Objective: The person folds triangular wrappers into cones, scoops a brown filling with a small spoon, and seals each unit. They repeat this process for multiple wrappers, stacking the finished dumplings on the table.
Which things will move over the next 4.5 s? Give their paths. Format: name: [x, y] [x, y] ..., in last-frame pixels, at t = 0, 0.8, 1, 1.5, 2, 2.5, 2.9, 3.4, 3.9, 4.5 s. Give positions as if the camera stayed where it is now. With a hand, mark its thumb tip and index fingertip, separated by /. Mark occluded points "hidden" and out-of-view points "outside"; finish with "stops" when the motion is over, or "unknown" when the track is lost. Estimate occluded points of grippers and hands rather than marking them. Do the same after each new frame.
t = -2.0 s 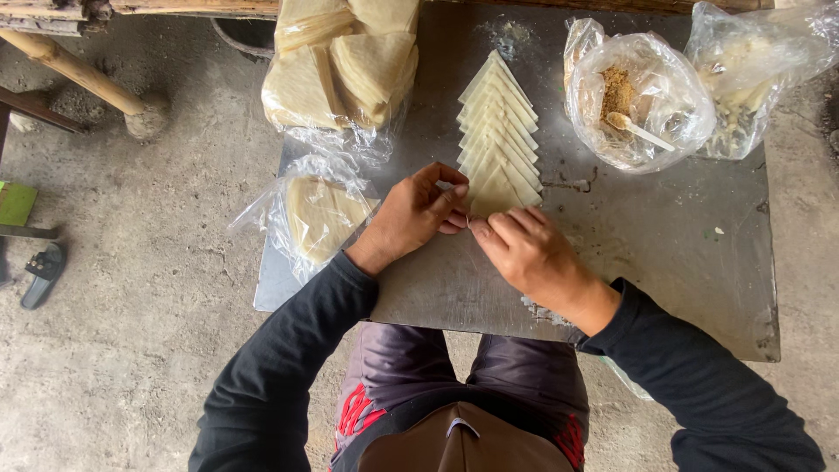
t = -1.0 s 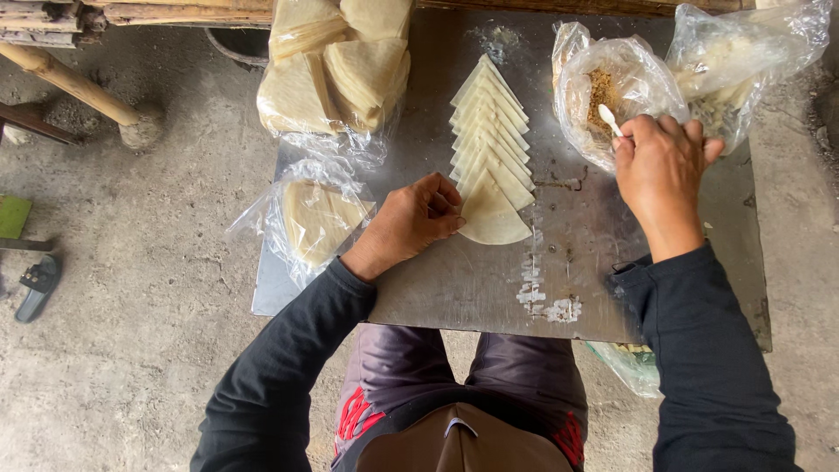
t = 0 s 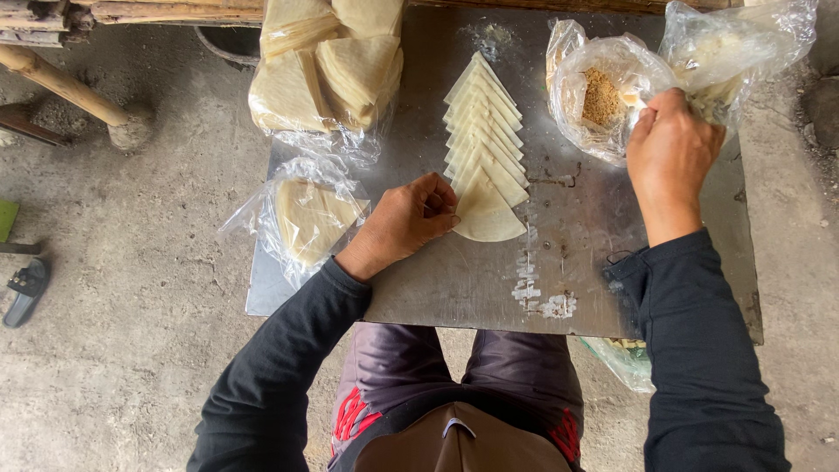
small white plastic spoon: [637, 102] [616, 106] [615, 110] [617, 109] [620, 111] [506, 205] [493, 213] [573, 152] [622, 112] [635, 114]
right hand: [648, 109]/[648, 110] [618, 101]/[619, 97] [621, 105]/[623, 102] [622, 105]/[624, 104] [629, 113]/[630, 104] [524, 205]/[521, 201] [513, 219]/[508, 213] [594, 166]/[592, 167] [637, 128]/[636, 131] [647, 120]/[647, 113]

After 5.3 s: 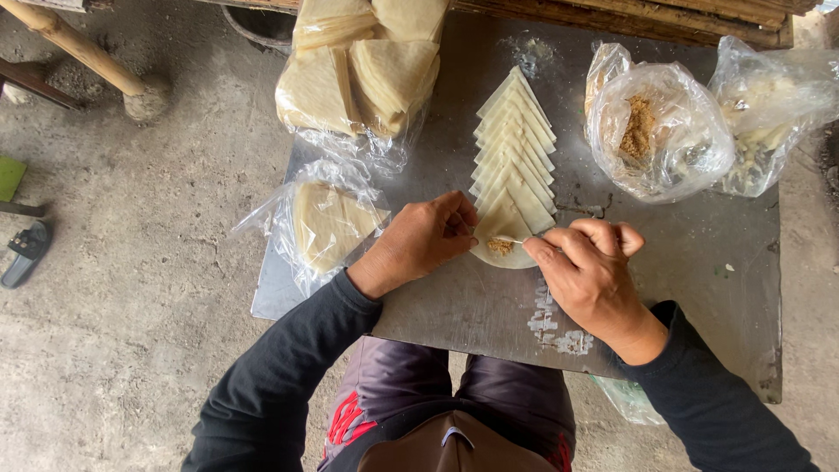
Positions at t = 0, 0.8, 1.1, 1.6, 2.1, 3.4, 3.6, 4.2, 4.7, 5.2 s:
small white plastic spoon: [515, 241] [660, 142] [655, 150] [588, 199] [519, 237] [681, 160] [656, 170] [668, 174] stops
left hand: [474, 241]/[470, 221] [473, 244]/[470, 223] [474, 244]/[471, 224] [474, 241]/[472, 221] [474, 240]/[472, 220] [477, 237]/[475, 221] [483, 238]/[479, 221] [485, 239]/[491, 220] [492, 246]/[494, 224] [494, 249]/[495, 233]
right hand: [537, 251]/[530, 242] [676, 162]/[669, 160] [666, 150]/[668, 146] [609, 210]/[605, 206] [536, 244]/[532, 237] [700, 186]/[692, 186] [675, 177]/[676, 163] [540, 260]/[537, 245] [532, 248]/[522, 237] [511, 262]/[513, 249]

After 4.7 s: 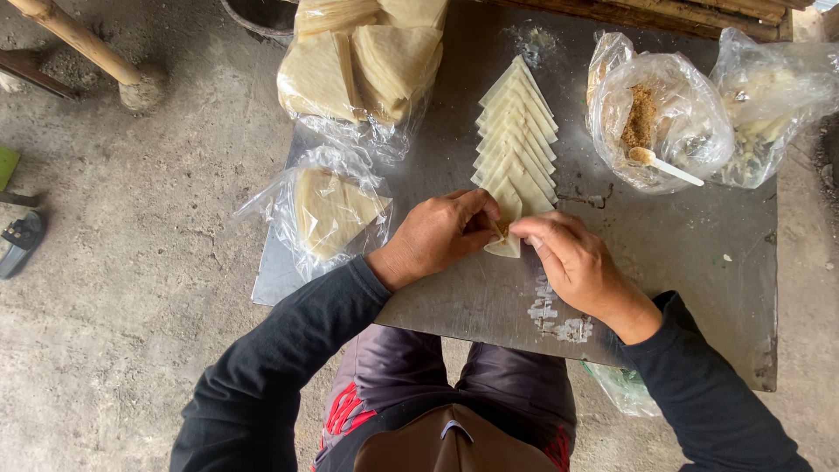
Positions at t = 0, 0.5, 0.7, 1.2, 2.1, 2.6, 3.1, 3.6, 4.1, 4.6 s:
pale triangular pastry wrapper: [506, 228] [504, 228] [504, 227] [505, 228] [507, 224] [505, 223] [505, 218] [494, 218] [497, 213] [499, 204]
left hand: [490, 238]/[492, 216] [492, 241]/[493, 225] [492, 244]/[493, 231] [494, 249]/[495, 227] [492, 235]/[493, 218] [495, 218]/[492, 204] [499, 226]/[490, 209] [486, 217]/[481, 204] [491, 216]/[479, 206] [494, 201]/[484, 193]
right hand: [530, 240]/[519, 228] [509, 253]/[510, 240] [509, 263]/[507, 245] [509, 260]/[508, 238] [518, 229]/[515, 220] [514, 227]/[511, 216] [510, 227]/[511, 217] [499, 227]/[504, 216] [504, 224]/[509, 213] [507, 215]/[513, 205]

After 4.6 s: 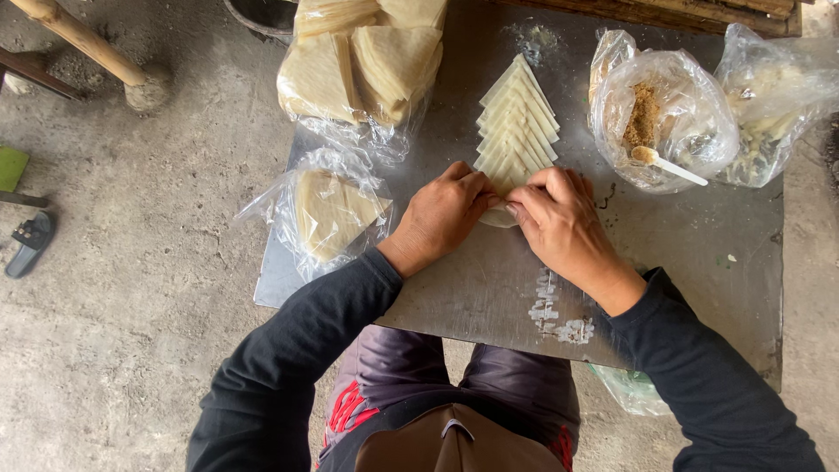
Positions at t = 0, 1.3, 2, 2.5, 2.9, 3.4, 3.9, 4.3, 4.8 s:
pale triangular pastry wrapper: [501, 203] [509, 194] [537, 174] [833, 395] hidden hidden hidden hidden hidden
pale triangular pastry wrapper: [498, 219] [498, 219] [498, 219] [498, 219] [498, 219] [498, 219] [517, 198] [621, 144] [512, 213]
left hand: [495, 200]/[485, 192] [494, 217]/[494, 163] [496, 218]/[496, 162] [493, 231]/[485, 199] [475, 200]/[474, 182] [472, 203]/[474, 188] [482, 202]/[479, 188] [488, 200]/[484, 189] [489, 224]/[479, 202]
right hand: [509, 214]/[515, 204] [510, 224]/[519, 167] [547, 180]/[549, 168] [804, 387]/[836, 394] [746, 360]/[777, 362] [672, 319]/[693, 301] [538, 198]/[537, 196] [624, 139]/[627, 142] [506, 255]/[498, 237]

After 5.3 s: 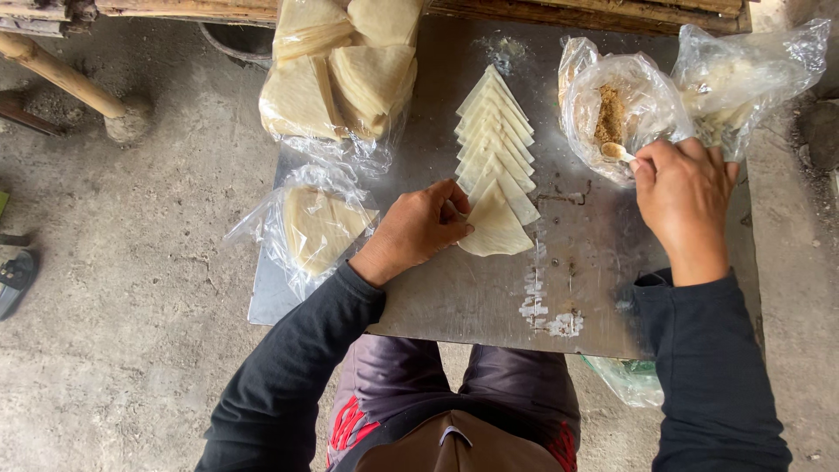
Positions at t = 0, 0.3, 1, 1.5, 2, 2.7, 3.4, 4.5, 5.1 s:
small white plastic spoon: [627, 156] [635, 140] [619, 133] [619, 133] [551, 194] [499, 227] [632, 121] [619, 128] [619, 128]
left hand: [468, 230]/[460, 210] [467, 229]/[459, 209] [466, 232]/[460, 211] [465, 236]/[461, 213] [460, 231]/[456, 209] [461, 233]/[457, 213] [460, 218]/[460, 206] [481, 237]/[478, 219] [484, 242]/[478, 223]
right hand: [639, 166]/[646, 167] [640, 148]/[644, 151] [627, 131]/[626, 128] [624, 130]/[620, 123] [565, 198]/[559, 192] [522, 235]/[515, 228] [655, 138]/[653, 136] [517, 229]/[505, 217] [494, 248]/[498, 230]

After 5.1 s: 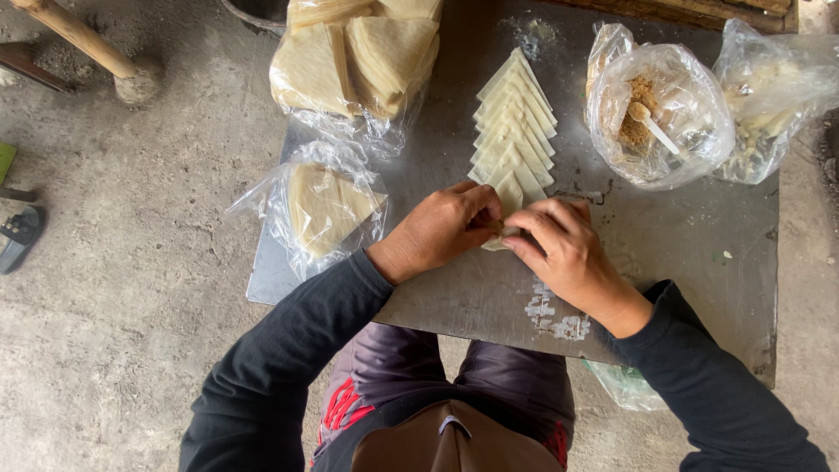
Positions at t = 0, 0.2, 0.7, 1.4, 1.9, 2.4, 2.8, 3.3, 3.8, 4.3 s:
left hand: [495, 237]/[491, 217] [495, 237]/[492, 218] [494, 253]/[497, 230] [494, 247]/[496, 235] [497, 232]/[492, 214] [499, 239]/[492, 226] [499, 233]/[491, 218] [496, 235]/[488, 221] [495, 234]/[485, 221] [495, 223]/[490, 208]

